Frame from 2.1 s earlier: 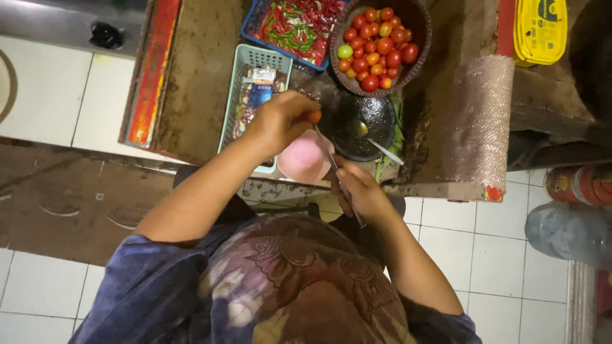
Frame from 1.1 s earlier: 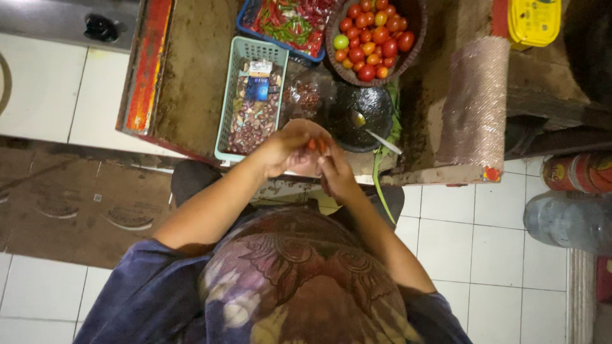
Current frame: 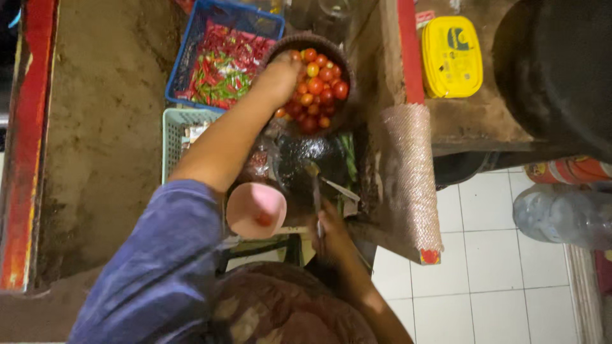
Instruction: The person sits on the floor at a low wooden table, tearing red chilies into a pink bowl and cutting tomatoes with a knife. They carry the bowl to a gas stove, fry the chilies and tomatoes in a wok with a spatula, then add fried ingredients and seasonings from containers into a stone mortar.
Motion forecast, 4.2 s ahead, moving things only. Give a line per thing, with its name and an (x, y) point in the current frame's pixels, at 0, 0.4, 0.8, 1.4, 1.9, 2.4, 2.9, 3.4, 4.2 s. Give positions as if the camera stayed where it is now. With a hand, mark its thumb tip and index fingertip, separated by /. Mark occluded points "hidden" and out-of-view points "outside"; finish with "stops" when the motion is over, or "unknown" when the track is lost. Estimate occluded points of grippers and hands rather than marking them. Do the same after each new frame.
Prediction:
small kitchen knife: (318, 205) (307, 198) (288, 198) (271, 192) (269, 206) (273, 214) (310, 199) (294, 208) (263, 184)
small orange-red tomato: hidden (278, 143) (261, 168) (268, 205) (264, 208) (264, 217) (264, 217) (264, 217) hidden
small orange-red tomato: hidden hidden hidden hidden hidden hidden hidden (260, 159) (271, 193)
left hand: (298, 59)/(296, 54) (282, 152)/(281, 131) (268, 163)/(266, 154) (271, 202)/(268, 189) (261, 200)/(266, 199) (262, 152)/(255, 144) (289, 113)/(291, 105) (258, 170)/(259, 156) (264, 194)/(272, 191)
right hand: (321, 210)/(317, 195) (314, 204)/(305, 187) (293, 213)/(289, 187) (278, 204)/(273, 187) (273, 214)/(273, 194) (277, 212)/(276, 194) (314, 211)/(308, 199) (299, 215)/(287, 197) (277, 212)/(275, 186)

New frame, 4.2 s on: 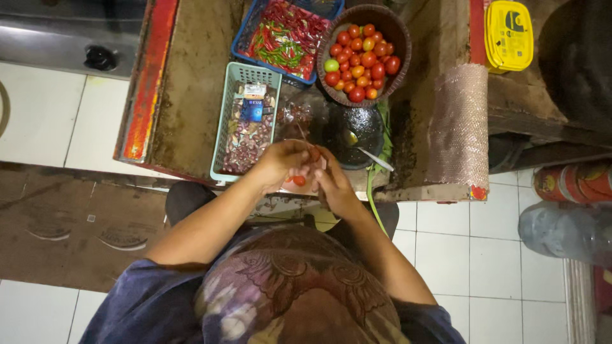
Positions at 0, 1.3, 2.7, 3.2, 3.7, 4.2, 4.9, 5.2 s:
small kitchen knife: (308, 145) (297, 179) (330, 157) (323, 146) (305, 162) (303, 184) (345, 171) (349, 151)
small orange-red tomato: hidden hidden (323, 137) (325, 151) (311, 168) hidden hidden hidden
left hand: (307, 154)/(314, 154) (308, 113)/(309, 104) (318, 143)/(322, 127) (319, 161)/(323, 147) (301, 164)/(307, 164) (281, 135)/(276, 133) (347, 68)/(348, 57) (330, 115)/(337, 88)
right hand: (318, 171)/(317, 150) (303, 181)/(298, 166) (338, 170)/(339, 143) (332, 158)/(328, 151) (310, 173)/(311, 163) (309, 175)/(306, 162) (352, 176)/(345, 162) (356, 160)/(346, 146)

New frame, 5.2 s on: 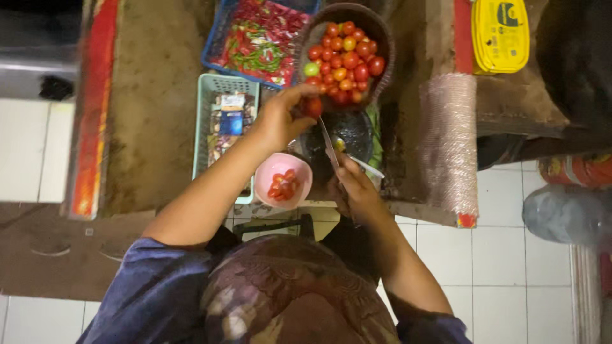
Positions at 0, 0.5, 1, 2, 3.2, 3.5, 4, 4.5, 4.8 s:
small kitchen knife: (334, 161) (316, 174) (292, 155) (292, 198) (333, 171) (319, 155) (294, 172) (293, 193) (303, 180)
small red tomato: (313, 107) (297, 135) (297, 161) hidden hidden hidden hidden hidden hidden
small orange-red tomato: hidden hidden hidden hidden (312, 119) (317, 147) (299, 173) hidden hidden
left hand: (311, 125)/(316, 96) (297, 148)/(299, 128) (288, 160)/(296, 158) (314, 68)/(316, 59) (311, 132)/(313, 110) (313, 157)/(316, 142) (288, 172)/(294, 174) (283, 148)/(277, 132) (351, 30)/(352, 20)
right hand: (341, 171)/(331, 155) (320, 184)/(320, 155) (303, 180)/(305, 155) (294, 202)/(296, 184) (339, 177)/(328, 163) (326, 175)/(330, 145) (301, 184)/(303, 166) (295, 192)/(293, 174) (313, 195)/(309, 181)

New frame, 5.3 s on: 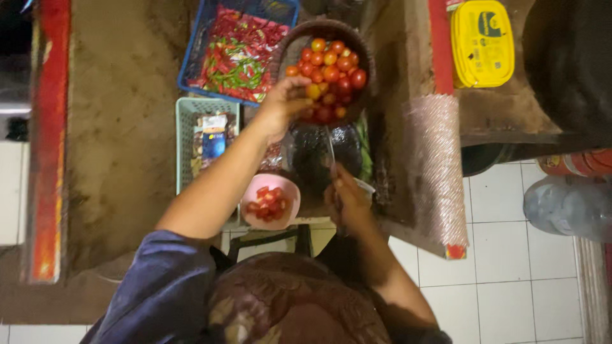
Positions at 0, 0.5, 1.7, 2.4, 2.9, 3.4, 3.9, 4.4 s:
small kitchen knife: (333, 164) (316, 192) (276, 189) (318, 200) (325, 173) (308, 172) (288, 171) (277, 186)
small yellow tomato: (313, 91) (291, 135) (275, 195) hidden hidden hidden hidden hidden
small red tomato: hidden hidden hidden hidden (306, 119) (300, 149) (292, 183) (277, 195)
left hand: (310, 102)/(309, 83) (291, 148)/(287, 129) (277, 221)/(277, 217) (312, 59)/(306, 50) (302, 131)/(302, 110) (295, 156)/(295, 144) (288, 186)/(288, 179) (273, 193)/(275, 187)
right hand: (338, 181)/(331, 167) (319, 200)/(309, 180) (281, 193)/(274, 185) (323, 207)/(318, 194) (330, 184)/(321, 163) (314, 189)/(316, 157) (296, 186)/(292, 181) (284, 195)/(279, 190)

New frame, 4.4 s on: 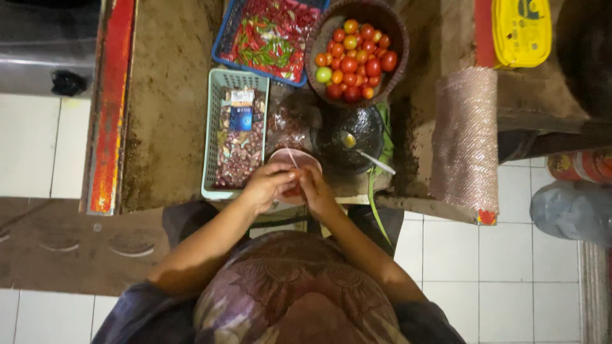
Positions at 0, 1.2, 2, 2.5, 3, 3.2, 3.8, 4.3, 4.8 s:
small kitchen knife: (296, 166) (342, 187) (346, 175) (311, 147) (309, 143) (301, 162) (310, 179) hidden hidden
small red tomato: hidden hidden (314, 122) (314, 150) (306, 155) (300, 177) hidden hidden hidden
left hand: (292, 173)/(295, 168) (363, 39)/(359, 31) (311, 133)/(315, 121) (310, 148)/(307, 138) (309, 147)/(311, 156) (307, 158)/(308, 163) (303, 195)/(294, 182) (278, 238)/(273, 226) (126, 300)/(115, 298)
right hand: (304, 175)/(298, 171) (347, 194)/(336, 185) (349, 178)/(339, 163) (317, 158)/(314, 141) (312, 147)/(305, 147) (303, 160)/(299, 156) (292, 162)/(288, 154) (164, 24)/outside outside

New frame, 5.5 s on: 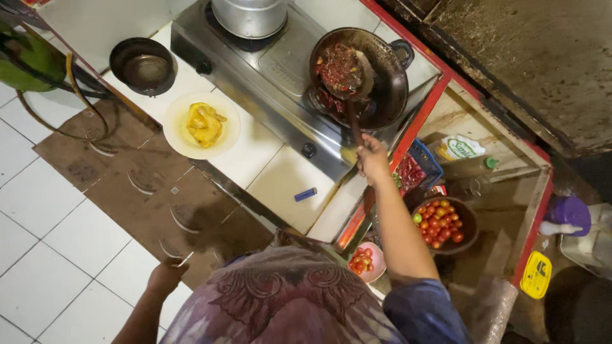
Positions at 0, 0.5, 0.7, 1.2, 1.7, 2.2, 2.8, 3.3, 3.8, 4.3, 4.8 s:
metal ladle with wooden handle: (350, 100) (388, 115) (389, 123) (355, 99) (395, 125) (357, 116) (364, 112) (371, 120) (356, 103) (395, 131) (358, 109)
fried red chili pieces: (339, 75) (359, 94) (353, 95) (350, 69) (378, 99) (345, 90) (356, 84) (358, 96) (354, 76) (382, 110) (355, 82)
left hand: (194, 259)/(185, 256) (212, 251)/(202, 248) (210, 241)/(198, 238) (195, 220)/(184, 218) (195, 210)/(186, 207) (197, 210)/(188, 210) (200, 206)/(192, 203) (200, 212)/(191, 210) (199, 212)/(190, 209) (198, 215)/(188, 212) (196, 215)/(186, 213)
right hand: (357, 147)/(361, 134) (414, 161)/(412, 146) (416, 161)/(412, 147) (363, 158)/(367, 144) (415, 175)/(416, 160) (376, 169)/(377, 156) (383, 172)/(384, 156) (393, 174)/(393, 162) (369, 166)/(371, 151) (427, 180)/(427, 165) (368, 161)/(370, 149)

